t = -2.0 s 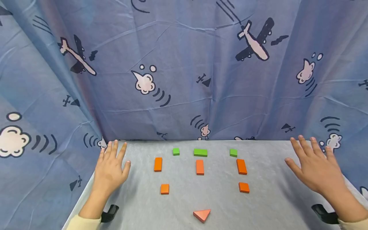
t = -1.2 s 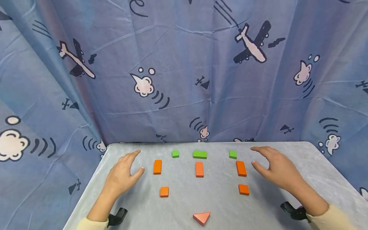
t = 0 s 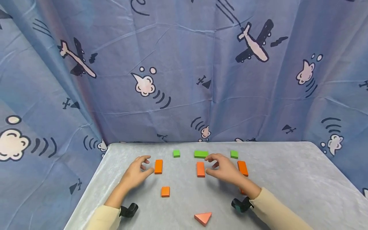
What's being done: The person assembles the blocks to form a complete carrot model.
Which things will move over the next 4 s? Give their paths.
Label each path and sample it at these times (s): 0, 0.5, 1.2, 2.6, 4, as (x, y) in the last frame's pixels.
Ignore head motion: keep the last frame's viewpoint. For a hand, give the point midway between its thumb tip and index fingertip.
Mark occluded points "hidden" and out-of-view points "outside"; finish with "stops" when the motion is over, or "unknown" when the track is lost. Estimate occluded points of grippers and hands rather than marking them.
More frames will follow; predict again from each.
orange rectangular block: (159, 167) (159, 167) (159, 166) (177, 169) (193, 167)
left hand: (159, 162) (164, 163) (166, 166) (184, 168) (200, 168)

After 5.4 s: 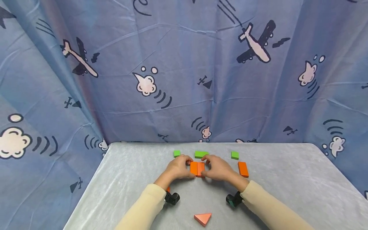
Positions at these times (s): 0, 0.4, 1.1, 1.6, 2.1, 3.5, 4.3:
orange rectangular block: (243, 169) (243, 169) (243, 169) (243, 169) (243, 168) (216, 167) (208, 169)
right hand: (207, 167) (215, 164) (239, 165) (246, 169) (247, 170) (220, 167) (213, 169)

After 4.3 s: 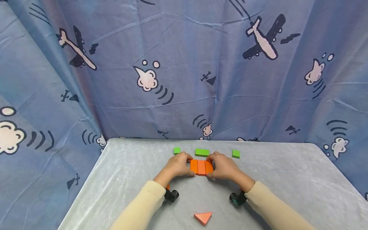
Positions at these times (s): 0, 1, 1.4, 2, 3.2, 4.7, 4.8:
right hand: (214, 168) (213, 168) (212, 156) (209, 152) (211, 155) stops

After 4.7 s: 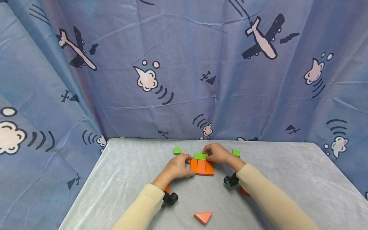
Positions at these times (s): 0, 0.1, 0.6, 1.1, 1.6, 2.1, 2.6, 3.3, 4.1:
small green square block: (236, 153) (236, 153) (236, 153) (236, 153) (236, 153) (236, 153) (236, 152) (224, 151) (212, 151)
right hand: (211, 157) (211, 156) (210, 154) (218, 150) (232, 149) (238, 152) (240, 153) (229, 151) (217, 151)

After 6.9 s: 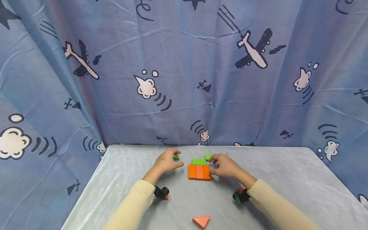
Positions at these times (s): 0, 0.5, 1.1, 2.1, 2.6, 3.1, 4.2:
small green square block: (176, 157) (176, 157) (175, 156) (184, 154) (188, 155) stops

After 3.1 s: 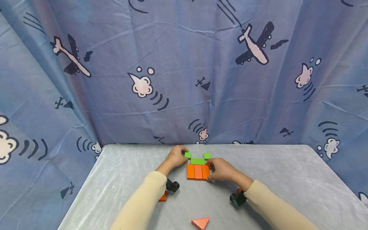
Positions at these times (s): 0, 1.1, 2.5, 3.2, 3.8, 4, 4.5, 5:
small orange square block: (163, 197) (163, 197) (162, 195) (162, 195) (177, 190) (183, 189) (192, 185) (194, 184)
left hand: (194, 155) (188, 157) (168, 196) (167, 195) (183, 190) (188, 188) (197, 185) (199, 184)

